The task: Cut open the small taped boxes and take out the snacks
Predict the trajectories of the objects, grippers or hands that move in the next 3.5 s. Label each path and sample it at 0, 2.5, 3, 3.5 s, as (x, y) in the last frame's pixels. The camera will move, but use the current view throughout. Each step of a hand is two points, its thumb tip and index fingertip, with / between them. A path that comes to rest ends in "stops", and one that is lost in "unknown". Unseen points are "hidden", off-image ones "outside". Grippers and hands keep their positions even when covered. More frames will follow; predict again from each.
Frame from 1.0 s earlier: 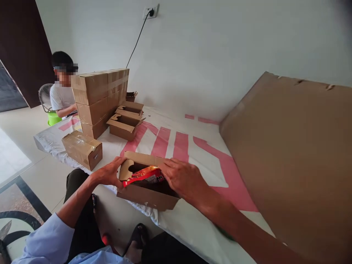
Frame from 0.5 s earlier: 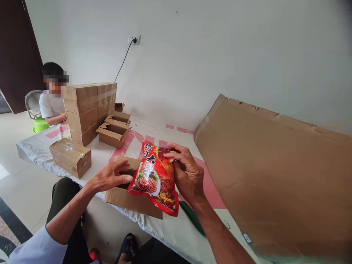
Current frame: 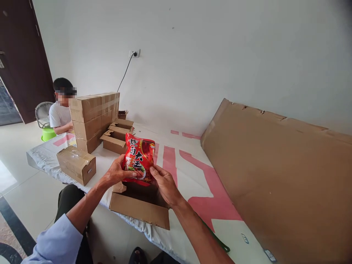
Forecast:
small open cardboard box: (140, 201) (142, 172) (116, 152) (109, 149)
red snack bag: (140, 158) (175, 165) (149, 155) (129, 148)
left hand: (138, 175)/(134, 160) (125, 181)/(128, 186) (102, 158)/(102, 162) (102, 160)/(105, 158)
right hand: (150, 166)/(143, 164) (177, 174)/(179, 175) (128, 158)/(133, 159) (129, 150)/(129, 147)

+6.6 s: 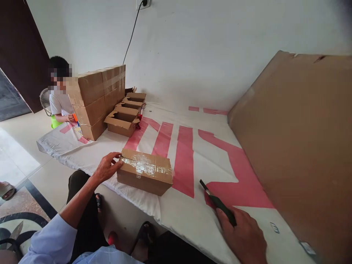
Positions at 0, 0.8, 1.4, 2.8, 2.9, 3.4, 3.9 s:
small taped cardboard box: (145, 172) (144, 174) (146, 176) (146, 177) stops
green-handled knife: hidden (178, 181) (179, 181) (177, 171) (176, 171) (176, 172) (185, 165)
left hand: (121, 162)/(122, 156) (120, 161)/(121, 158) (123, 163)/(123, 160) (122, 166)/(122, 165) (122, 165)/(122, 164) (122, 168)/(120, 163) (124, 167)/(125, 163)

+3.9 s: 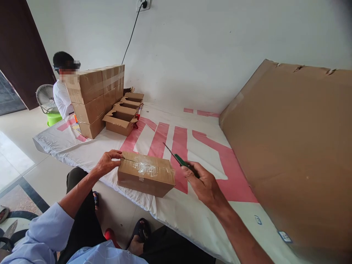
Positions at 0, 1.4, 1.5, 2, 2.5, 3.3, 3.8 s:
small taped cardboard box: (146, 175) (150, 176) (150, 176) (149, 175) (150, 176) (151, 178) (155, 179)
green-handled knife: (181, 161) (158, 160) (156, 160) (170, 165) (205, 174) (159, 164) (173, 170)
left hand: (124, 164)/(124, 160) (123, 167)/(130, 158) (123, 167)/(130, 158) (123, 167)/(130, 160) (125, 168)/(135, 158) (125, 170)/(139, 160) (129, 169)/(141, 161)

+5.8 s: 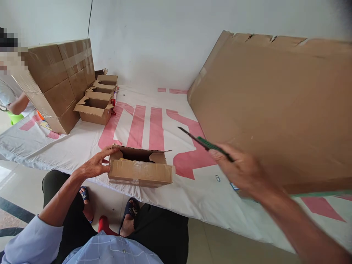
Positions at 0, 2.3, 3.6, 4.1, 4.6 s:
small taped cardboard box: (140, 168) (143, 171) (130, 176) (130, 181) (134, 185)
yellow snack box: hidden (137, 166) (137, 166) (127, 172) (133, 165)
left hand: (115, 169)/(121, 151) (118, 179)/(119, 144) (95, 158)/(97, 142) (110, 170)/(106, 154) (109, 167)/(104, 152)

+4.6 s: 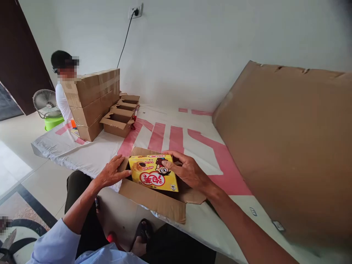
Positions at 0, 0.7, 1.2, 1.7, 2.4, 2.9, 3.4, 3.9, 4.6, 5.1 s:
small taped cardboard box: (156, 187) (161, 183) (161, 183) (161, 183) (161, 183) (161, 183) (161, 183) (161, 183) (154, 181) (123, 166)
yellow snack box: (154, 172) (153, 147) (150, 144) (150, 138) (148, 142) (147, 143) (147, 144) (146, 144) (162, 142) (153, 153)
left hand: (130, 171)/(125, 157) (141, 147)/(137, 144) (138, 146)/(135, 142) (139, 143)/(135, 144) (139, 152)/(134, 146) (137, 153)/(132, 145) (136, 153)/(132, 145) (135, 154)/(134, 146) (140, 197)/(145, 191) (105, 175)/(110, 179)
right hand: (160, 162)/(158, 155) (175, 133)/(169, 133) (165, 145)/(158, 142) (167, 135)/(160, 137) (162, 145)/(159, 138) (159, 147)/(155, 139) (158, 148)/(154, 141) (159, 150)/(155, 146) (171, 151)/(169, 150) (159, 160)/(162, 155)

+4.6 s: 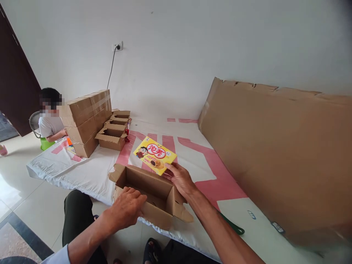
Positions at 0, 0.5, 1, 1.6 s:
small taped cardboard box: (147, 194) (118, 182) (99, 173) (103, 175)
yellow snack box: (155, 155) (149, 166) (112, 150) (112, 144)
left hand: (140, 213)/(144, 207) (103, 193)/(108, 197) (88, 193)/(95, 195) (96, 202)/(96, 194)
right hand: (164, 163)/(163, 162) (155, 173)/(158, 167) (117, 157)/(119, 151) (115, 147)/(119, 143)

